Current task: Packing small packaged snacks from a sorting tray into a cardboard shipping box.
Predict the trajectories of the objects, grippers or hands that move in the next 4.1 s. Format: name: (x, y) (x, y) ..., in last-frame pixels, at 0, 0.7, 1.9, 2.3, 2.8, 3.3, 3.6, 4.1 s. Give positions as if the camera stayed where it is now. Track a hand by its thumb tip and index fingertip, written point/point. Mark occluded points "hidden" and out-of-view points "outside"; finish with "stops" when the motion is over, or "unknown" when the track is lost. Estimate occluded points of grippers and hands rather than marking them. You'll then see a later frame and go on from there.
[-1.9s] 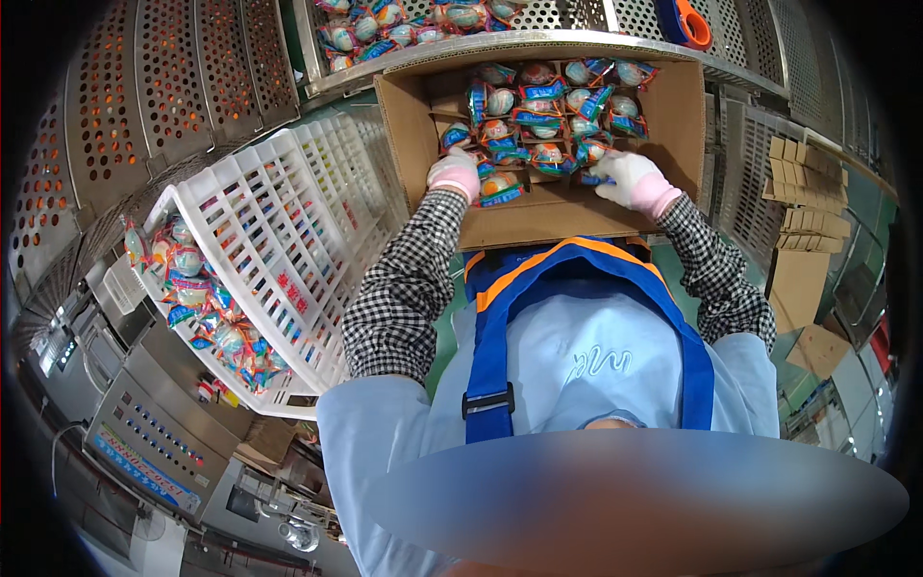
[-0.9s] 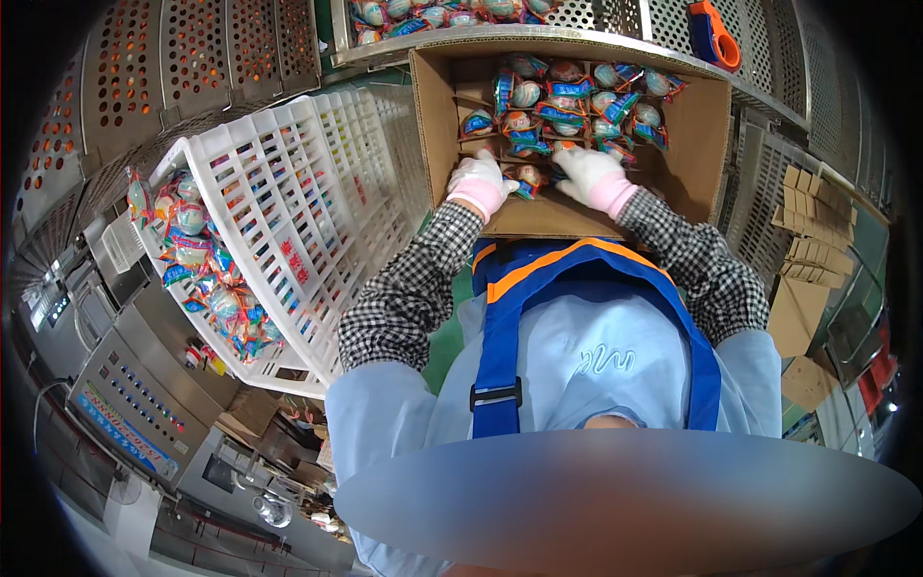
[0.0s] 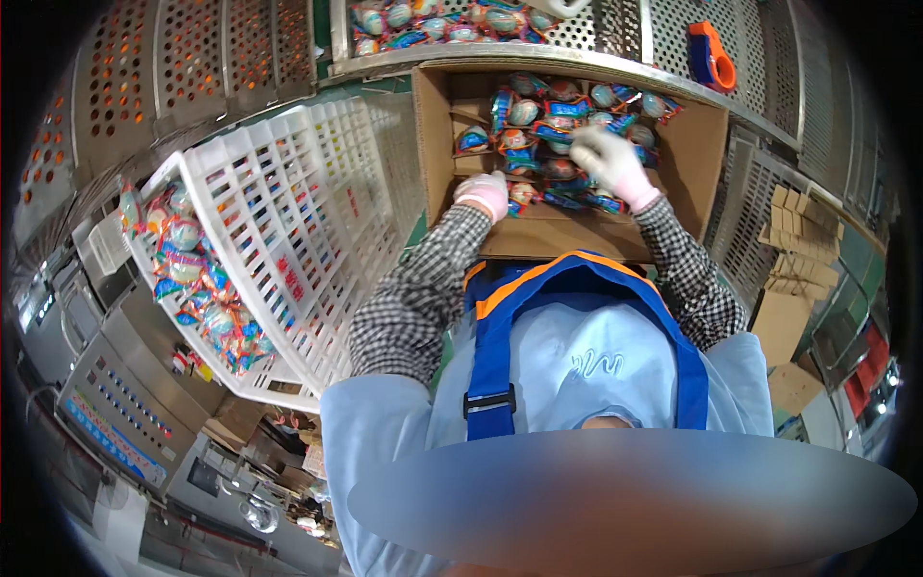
wrapped egg snack: hidden hidden (535, 22) (513, 143) (486, 143) hidden hidden hidden
wrapped egg snack: hidden hidden hidden hidden (400, 109) (458, 144) (477, 171) (480, 164)
left hand: (500, 199)/(494, 180) (589, 217)/(600, 196) (479, 52)/(458, 19) (446, 31)/(428, 15) (441, 107)/(411, 78) (495, 167)/(490, 144) (494, 206)/(491, 204) (484, 197)/(477, 197)
right hand: (579, 157)/(577, 140) (635, 203)/(638, 200) (525, 18)/outside (528, 155)/(519, 124) (498, 153)/(498, 150) (571, 133)/(568, 124) (643, 173)/(644, 153) (647, 170)/(650, 161)

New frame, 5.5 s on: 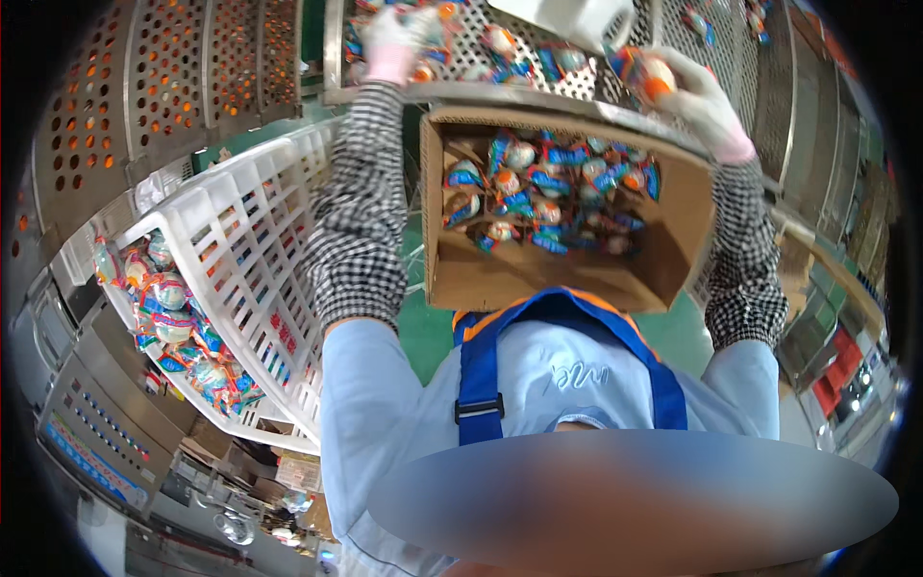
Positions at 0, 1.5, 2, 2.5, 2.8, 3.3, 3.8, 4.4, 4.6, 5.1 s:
wrapped egg snack: (645, 75) (572, 180) (600, 196) (535, 147) (463, 140) (472, 144) hidden hidden hidden hidden
wrapped egg snack: hidden (517, 218) hidden hidden hidden (472, 236) stops
wrapped egg snack: hidden hidden hidden hidden hidden (415, 31) (476, 113) hidden hidden hidden
left hand: (433, 21)/(416, 15) (495, 163)/(517, 172) (459, 231)/(452, 228) (484, 213)/(478, 209) (465, 184)/(449, 157) (408, 53)/(389, 47) (458, 103)/(440, 103) (440, 142)/(419, 115) (437, 161)/(410, 140) (424, 157)/(407, 146)
right hand: (655, 96)/(635, 62) (569, 212)/(573, 160) (617, 221)/(587, 178) (534, 169)/(530, 141) (469, 156)/(477, 134) (474, 153)/(468, 147) (485, 157)/(478, 141) (707, 267)/(718, 252) (743, 318)/(758, 319) (718, 329)/(733, 330)

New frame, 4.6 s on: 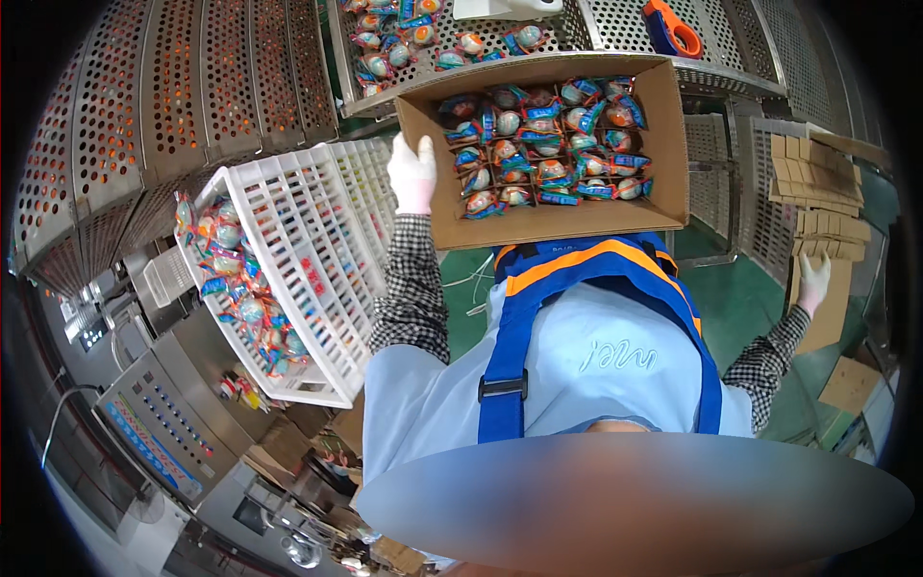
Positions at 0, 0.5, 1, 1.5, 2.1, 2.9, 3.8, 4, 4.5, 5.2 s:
flat cardboard sheet: (822, 306) (821, 294) (872, 345) (553, 155) (554, 149) (540, 141) (544, 153) (544, 153) hidden hidden
cardboard grid divider: (815, 173) (815, 173) (815, 173) (815, 173) (815, 173) (820, 156) (674, 21) (698, 44) (550, 149) (535, 154)
right hand: (801, 247)/(819, 246) (786, 281)/(803, 278) unknown

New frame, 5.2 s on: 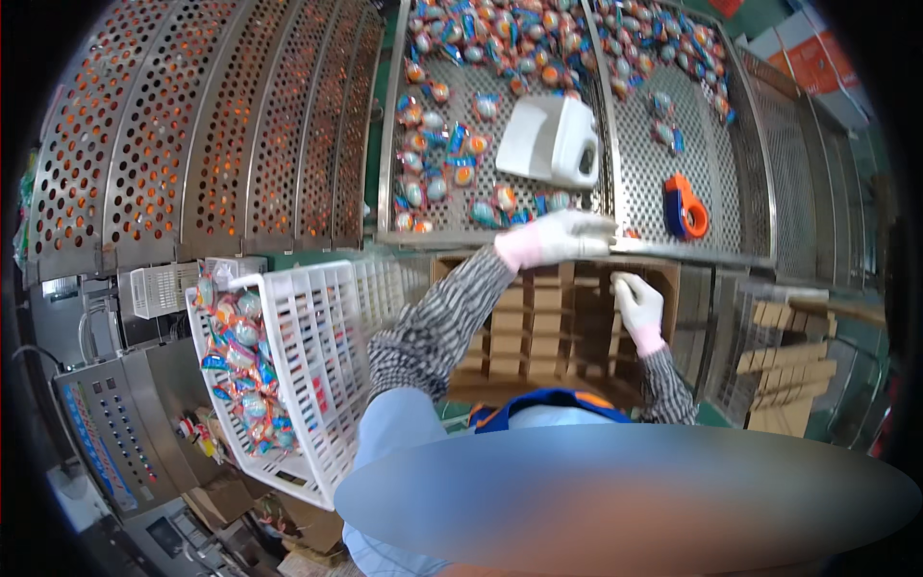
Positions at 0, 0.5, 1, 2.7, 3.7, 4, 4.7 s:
white plastic jug scoop: (549, 141) (566, 147) (572, 116) (499, 167) (540, 193) (528, 199) (531, 199)
left hand: (599, 249)/(602, 219) (524, 121)/(532, 114) (528, 77)/(529, 75) (396, 209)/(386, 211) (431, 192)/(434, 217) (445, 181)/(444, 197) (482, 176)/(459, 166)
right hand: (617, 283)/(615, 274) (580, 163)/(575, 164) (553, 142)/(553, 139) (533, 136)/(518, 130) (576, 181)/(569, 170) (546, 203)/(546, 189) (543, 209)/(532, 195)

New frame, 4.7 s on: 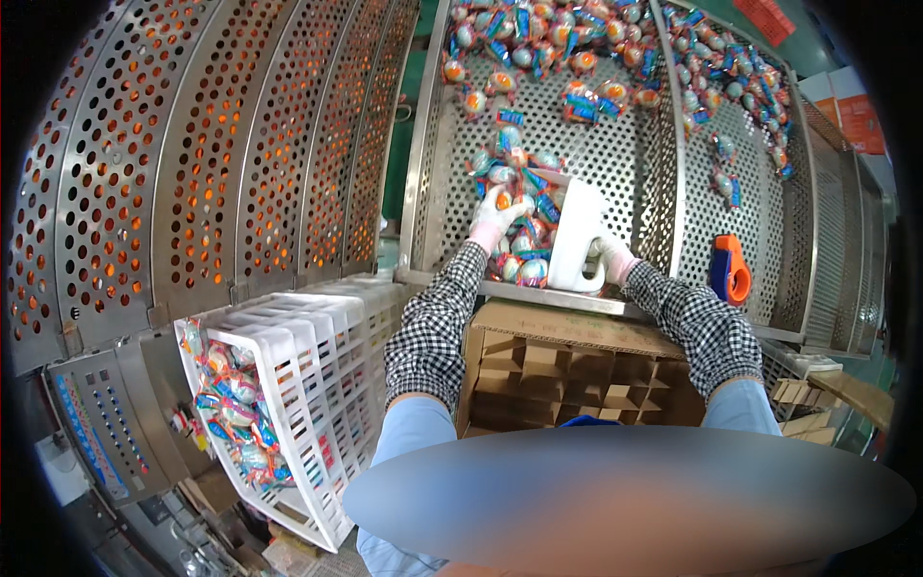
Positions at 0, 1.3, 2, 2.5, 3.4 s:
white plastic jug scoop: (574, 234) (693, 447) (606, 204) stops
wrapped egg snack: hidden hidden (677, 307) (682, 343) (687, 411)
left hand: (528, 206)/(500, 187) (516, 395)/(509, 367) (568, 354)/(583, 341) (575, 254)/(564, 251) (596, 425)/(601, 405)
right hand: (588, 251)/(577, 231) (730, 459)/(750, 428) (725, 275)/(726, 255) (655, 300)/(659, 283) (699, 424)/(700, 399)

